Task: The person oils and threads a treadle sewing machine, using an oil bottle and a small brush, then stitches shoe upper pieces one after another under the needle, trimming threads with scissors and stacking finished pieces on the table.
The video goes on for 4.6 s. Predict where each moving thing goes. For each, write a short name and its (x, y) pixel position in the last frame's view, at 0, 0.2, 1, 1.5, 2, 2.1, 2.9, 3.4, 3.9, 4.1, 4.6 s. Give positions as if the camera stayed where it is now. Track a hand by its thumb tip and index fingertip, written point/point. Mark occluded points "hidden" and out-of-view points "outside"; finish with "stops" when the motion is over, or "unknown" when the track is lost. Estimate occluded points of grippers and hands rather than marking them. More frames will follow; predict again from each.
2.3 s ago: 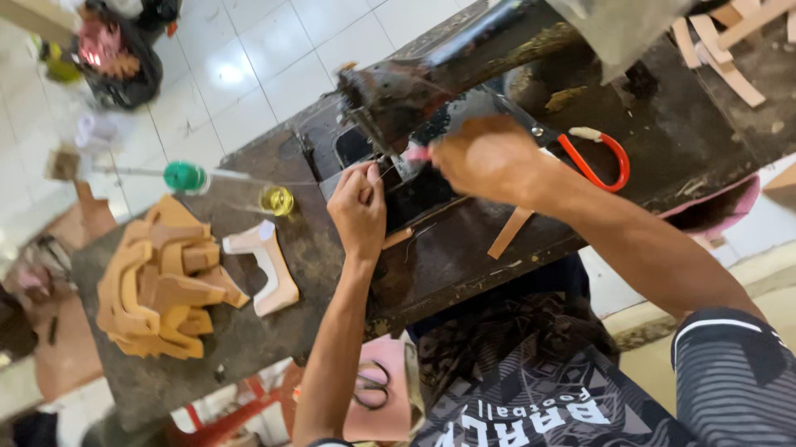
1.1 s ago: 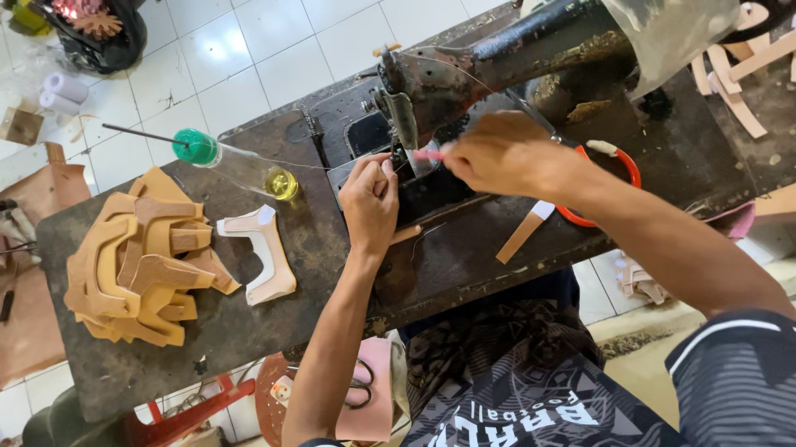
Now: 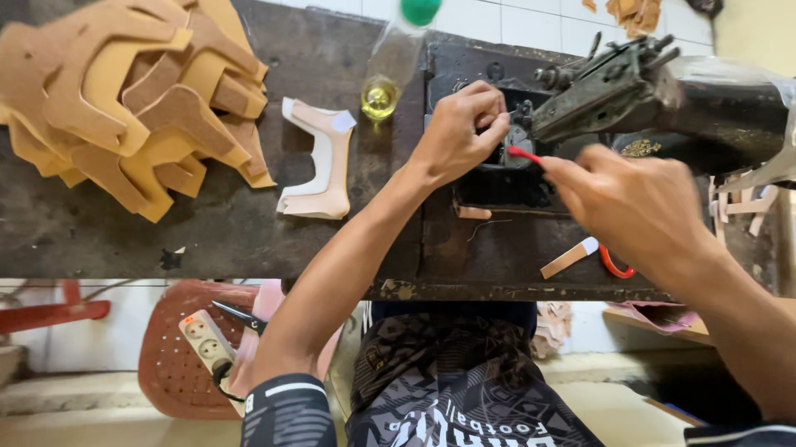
red toothbrush: (535, 159) (520, 148) (511, 159) (514, 150) (517, 140) (511, 159) (526, 154) (534, 179) (578, 157) (584, 158) (548, 175)
left hand: (503, 118)/(481, 125) (514, 114)/(499, 116) (523, 103)/(511, 109) (522, 101)/(505, 113) (520, 100)/(501, 116) (517, 98)/(498, 116) (515, 98)/(492, 117) (506, 103)/(482, 122) (487, 111)/(460, 131) stops
right hand: (556, 184)/(552, 167) (543, 167)/(543, 155) (534, 162)/(561, 159) (529, 146)/(556, 141) (533, 153)/(541, 145) (535, 152)/(552, 149) (539, 183)/(537, 163) (551, 208)/(559, 207) (564, 163)/(565, 150) (569, 159)/(566, 146) (552, 185)/(554, 175)

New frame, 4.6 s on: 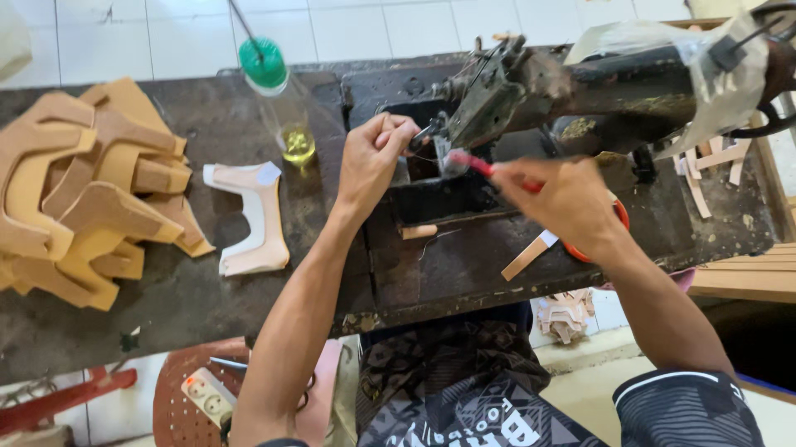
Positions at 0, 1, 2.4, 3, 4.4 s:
red toothbrush: (491, 170) (509, 146) (426, 147) (435, 161) (467, 183)
left hand: (409, 124)/(390, 149) (411, 126)/(396, 150) (432, 96)/(429, 119) (435, 94)/(428, 123) (422, 104)/(424, 119)
right hand: (496, 180)/(498, 169) (511, 154)/(512, 144) (465, 150)/(483, 144) (469, 152)/(484, 145) (497, 205)/(494, 185)

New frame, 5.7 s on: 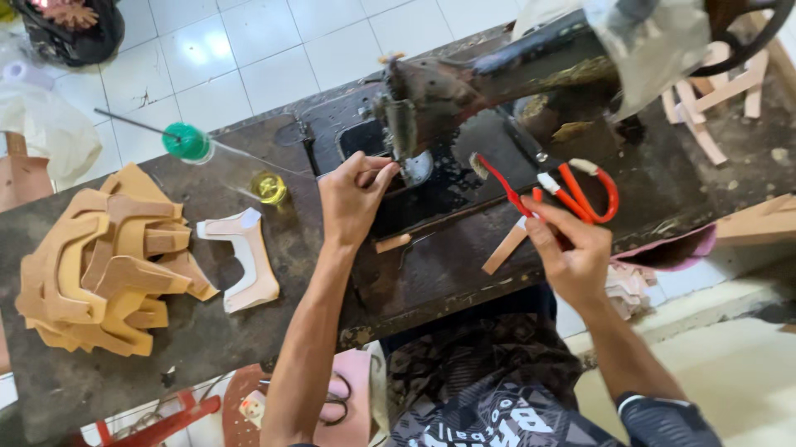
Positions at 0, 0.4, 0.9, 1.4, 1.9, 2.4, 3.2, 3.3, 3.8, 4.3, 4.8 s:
red toothbrush: (512, 196) (533, 192) (728, 255) (695, 267) (685, 250) stops
white and peach shoe upper piece: (252, 258) (252, 258) (252, 258) (252, 258) (252, 258) (252, 258) (252, 258) (252, 258) (257, 233) (366, 210) (417, 228)
white sewing thread: hidden (393, 207) (389, 225) (398, 236) (470, 158) (452, 161) (432, 144) (432, 142) (436, 141) (433, 155) (425, 168)
left hand: (391, 165)/(380, 171) (396, 217)/(395, 251) (446, 263)/(430, 287) (469, 286)/(449, 304) (527, 335)/(508, 295) (373, 213)/(355, 198) (360, 225)/(337, 203) (318, 235)/(298, 219) (276, 246)/(242, 239) (398, 227)/(387, 215) (395, 208)/(386, 192)
right hand: (535, 223)/(536, 202) (549, 208)/(549, 190) (743, 269)/(751, 257) (663, 246)/(677, 246) (603, 169)/(582, 175) (497, 169)/(507, 161) (437, 151)/(439, 142) (438, 151)/(439, 137) (440, 149)/(448, 134) (444, 158)/(461, 136) (439, 166)/(455, 155)

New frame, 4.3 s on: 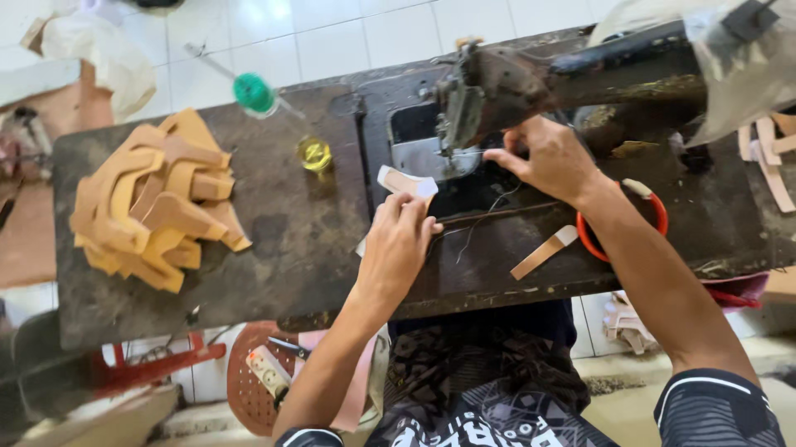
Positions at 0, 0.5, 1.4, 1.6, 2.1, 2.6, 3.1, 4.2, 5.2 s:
oil bottle with green cap: (285, 124) (285, 124) (285, 124) (285, 124) (285, 124) (211, 403) (264, 381) (251, 384) (251, 384)
white and peach shoe upper piece: (404, 196) (452, 223) (408, 292) (411, 280) (417, 221) (417, 221) (417, 221) (417, 221) (471, 206)
white sewing thread: (476, 153) (466, 164) (422, 193) (501, 171) (532, 162) (532, 162) (532, 162) hidden (502, 127)
left hand: (432, 219)/(424, 205) (432, 200)/(427, 182) (384, 286)/(382, 281) (383, 272)/(384, 259) (322, 136)/(261, 104) (241, 377)/(214, 386) (283, 358)/(265, 365) (369, 288)/(355, 293) (459, 157)/(437, 146)
right hand: (490, 157)/(513, 138) (484, 165)/(502, 157) (424, 256)/(419, 222) (548, 170)/(554, 154) (501, 228)/(508, 211) (507, 234)/(504, 220) (505, 233)/(505, 221) (480, 224)/(485, 218) (498, 131)/(511, 124)

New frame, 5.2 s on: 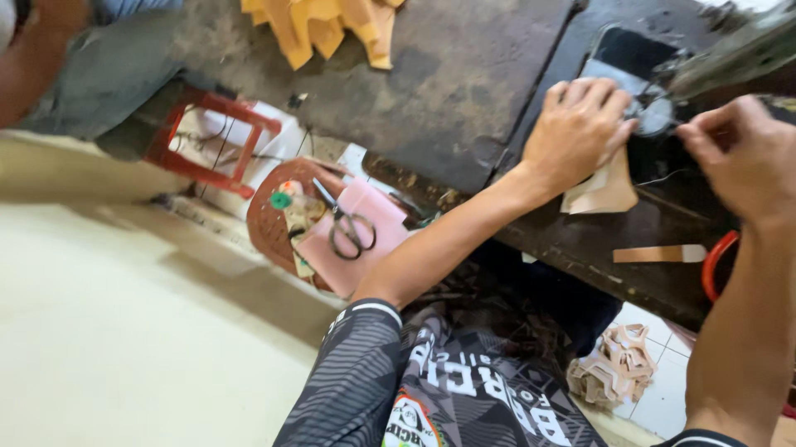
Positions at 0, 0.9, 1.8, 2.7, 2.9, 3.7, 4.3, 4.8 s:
white and peach shoe upper piece: (604, 180) (617, 178) (618, 178) (619, 180) (616, 181) (604, 182) (631, 181) (646, 162)
white sewing thread: (672, 130) (675, 105) (672, 103) (674, 105) (670, 108) (655, 123) hidden hidden
left hand: (635, 125)/(623, 100) (643, 125)/(632, 101) (642, 126)/(633, 100) (644, 127)/(633, 102) (629, 123)/(626, 106) (616, 135)/(608, 118) (601, 141)/(608, 126) (597, 141)/(618, 106)
right hand: (683, 127)/(701, 128) (699, 113)/(696, 116) (699, 112)/(694, 115) (695, 111)/(695, 113) (692, 115)/(694, 111) (736, 129)/(705, 134) (710, 132)/(724, 94) (693, 148)/(697, 122)

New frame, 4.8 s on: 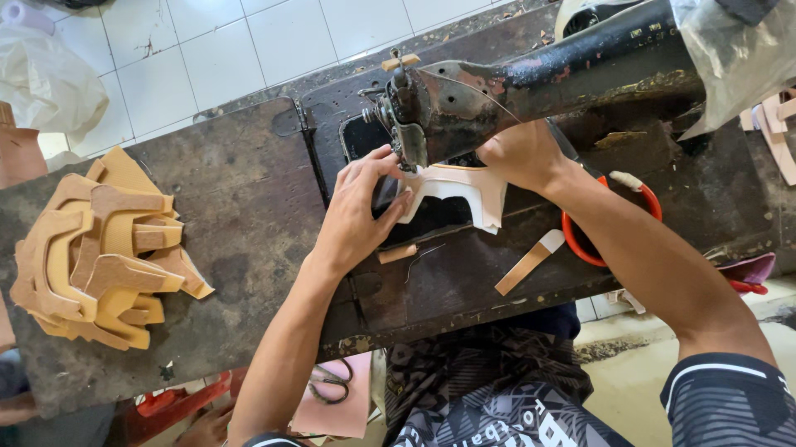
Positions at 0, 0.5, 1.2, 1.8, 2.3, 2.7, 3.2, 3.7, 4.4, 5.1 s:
white and peach shoe upper piece: (455, 183) (457, 177) (458, 169) (456, 171) (434, 175) (376, 133) (354, 127) (372, 161) (437, 220) (457, 191)
left hand: (409, 194)/(396, 163) (411, 193)/(399, 168) (405, 191)/(401, 167) (405, 195)/(393, 175) (419, 208)/(396, 179) (414, 200)/(396, 191) (400, 186)/(397, 160) (406, 206)/(392, 173) (412, 197)/(403, 178) (408, 190)/(394, 182)
right hand: (483, 135)/(467, 116) (478, 133)/(481, 130) (471, 117)/(462, 107) (463, 118)/(461, 102) (463, 114)/(453, 64) (458, 114)/(448, 70) (449, 144)/(439, 127) (450, 145)/(448, 146) (442, 142)/(427, 127) (439, 143)/(427, 135)

